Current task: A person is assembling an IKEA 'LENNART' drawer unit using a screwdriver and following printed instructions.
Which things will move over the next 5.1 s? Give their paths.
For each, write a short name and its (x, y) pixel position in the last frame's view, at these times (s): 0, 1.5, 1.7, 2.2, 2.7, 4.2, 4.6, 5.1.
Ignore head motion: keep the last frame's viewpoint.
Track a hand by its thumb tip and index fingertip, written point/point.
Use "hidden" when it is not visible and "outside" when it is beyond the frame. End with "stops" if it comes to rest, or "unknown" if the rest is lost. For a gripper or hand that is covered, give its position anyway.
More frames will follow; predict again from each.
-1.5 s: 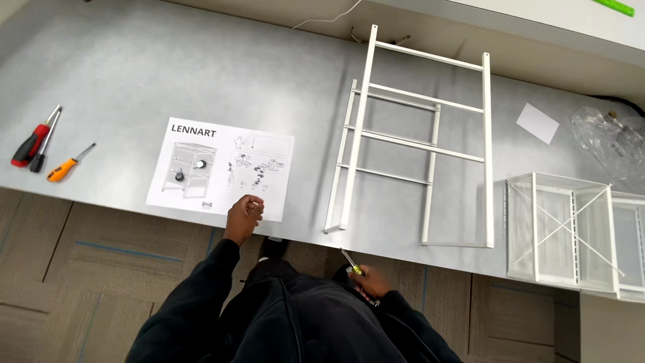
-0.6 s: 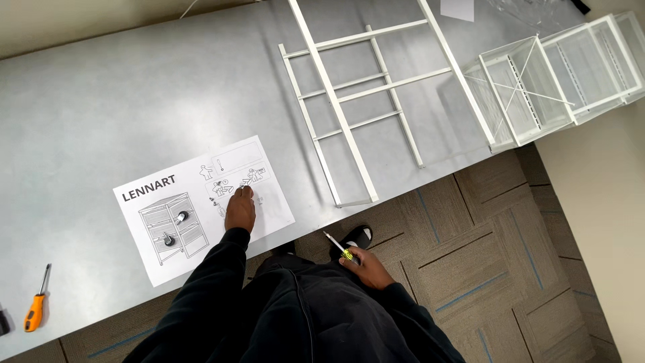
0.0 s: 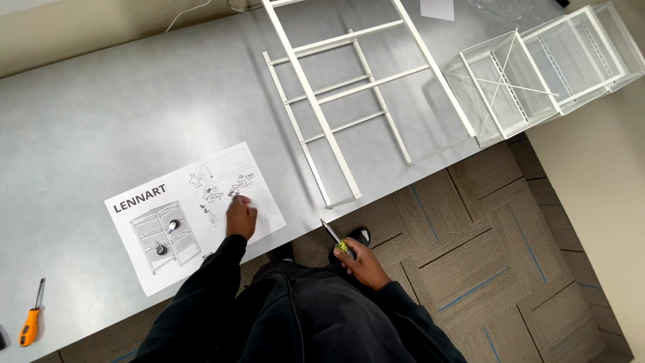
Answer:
yellow and black screwdriver: (342, 245) (341, 234) (345, 233) (350, 242) (357, 240) stops
small metal screw: hidden (323, 199) (325, 203) (347, 212) (352, 207) (349, 200) stops
left hand: (252, 210)/(246, 203) (319, 199)/(320, 196) (322, 201)/(323, 198) (346, 206)/(351, 205) (346, 185)/(339, 177) (357, 185)/(345, 160) (357, 186)/(346, 160) (357, 187)/(350, 164)
right hand: (334, 252)/(337, 253) (337, 238)/(336, 233) (341, 237)/(348, 222) (344, 245)/(336, 239) (351, 245)/(344, 238) (354, 249)/(359, 245) (364, 241)/(358, 239) (369, 248)/(360, 249)

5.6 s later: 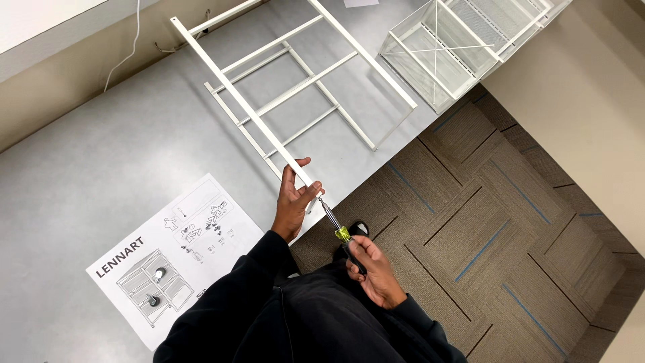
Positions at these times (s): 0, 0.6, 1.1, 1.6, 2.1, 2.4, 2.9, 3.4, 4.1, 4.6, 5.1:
right hand: (356, 243)/(347, 241) (361, 239)/(341, 247) (353, 248)/(352, 243) (358, 244)/(354, 245) (359, 241)/(341, 253) (357, 240)/(340, 261) (352, 239)/(337, 258) (365, 236)/(354, 237) (361, 233)/(339, 246) (361, 238)/(352, 240) (349, 245)/(354, 238)

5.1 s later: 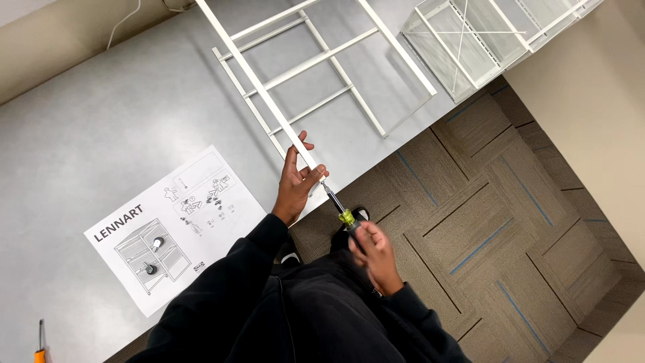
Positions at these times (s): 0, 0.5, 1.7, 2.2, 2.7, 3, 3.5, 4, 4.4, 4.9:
yellow and black screwdriver: (346, 216) (347, 215) (348, 218) (350, 234) (344, 241) (340, 234) (337, 227) (337, 227) (336, 224) (329, 219)
left hand: (324, 166)/(309, 141) (325, 167)/(311, 142) (326, 167)/(306, 136) (275, 182)/(269, 175) (223, 206)/(217, 198) (223, 210)/(214, 204) (223, 208)/(219, 206) (219, 211)/(214, 206) (214, 210)/(207, 203) (224, 191)/(218, 183)
right hand: (352, 232)/(357, 225) (347, 234)/(360, 226) (348, 229)/(354, 219) (355, 240)/(341, 237) (347, 250)/(339, 248) (343, 243)/(336, 240) (339, 237)/(333, 234) (338, 238)/(334, 233) (338, 235)/(334, 230) (331, 230)/(326, 222)

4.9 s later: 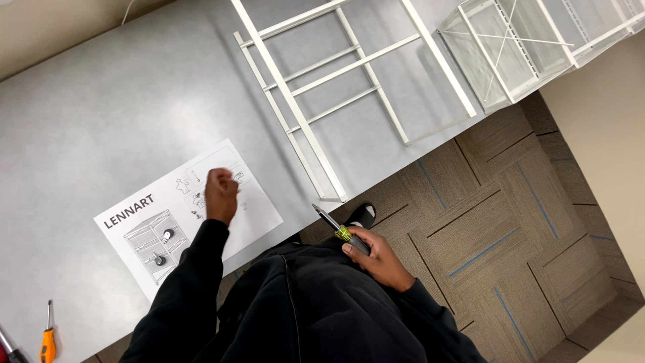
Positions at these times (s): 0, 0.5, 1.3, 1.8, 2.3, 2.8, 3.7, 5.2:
yellow and black screwdriver: (343, 233) (362, 212) (462, 182) (471, 169) (467, 164) (468, 161) (462, 160) (467, 152)
small metal screw: hidden (331, 178) (455, 144) (449, 136) (445, 131) (449, 124) (445, 126) (449, 117)
left hand: (235, 186)/(229, 177) (326, 175)/(323, 167) (451, 142)/(451, 138) (451, 134)/(434, 123) (447, 129)/(433, 121) (447, 127)/(440, 119) (447, 114)/(452, 117) (464, 91)/(442, 60)
right hand: (343, 245)/(339, 235) (360, 226)/(358, 210) (466, 194)/(454, 185) (475, 176)/(465, 173) (471, 170)/(460, 169) (471, 168)/(461, 166) (467, 167)/(459, 165) (468, 167)/(471, 165)

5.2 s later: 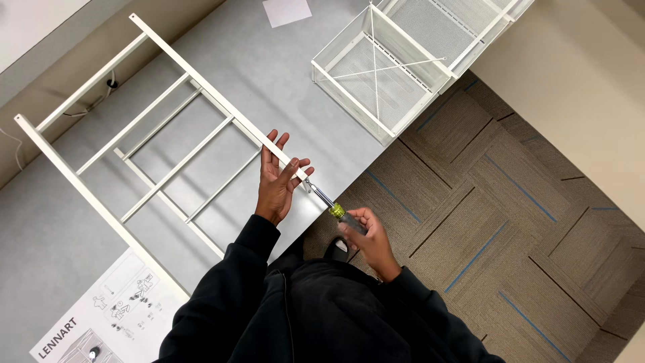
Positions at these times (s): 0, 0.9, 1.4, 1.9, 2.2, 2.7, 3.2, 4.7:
right hand: (336, 229)/(349, 220) (351, 212)/(341, 228) (347, 218)/(344, 222) (346, 219)/(343, 223) (348, 216)/(339, 226) (334, 228)/(349, 213) (339, 223)/(352, 208) (347, 209)/(338, 218)

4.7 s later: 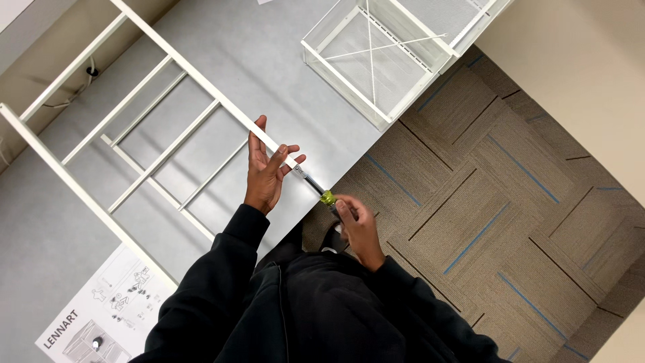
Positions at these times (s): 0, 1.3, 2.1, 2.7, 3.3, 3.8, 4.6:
yellow and black screwdriver: (328, 198) (328, 199) (326, 200) (325, 199) (324, 197) (342, 208) (271, 244)
left hand: (286, 147)/(263, 118) (287, 148)/(263, 120) (286, 148)/(264, 120) (287, 148)/(264, 119) (286, 147)/(263, 119) (278, 194)/(270, 175) (256, 265)/(261, 256)
right hand: (340, 200)/(331, 210) (324, 214)/(335, 192) (328, 208)/(329, 203) (325, 207)/(325, 202) (326, 204)/(321, 199) (345, 210)/(327, 218) (261, 251)/(272, 262)

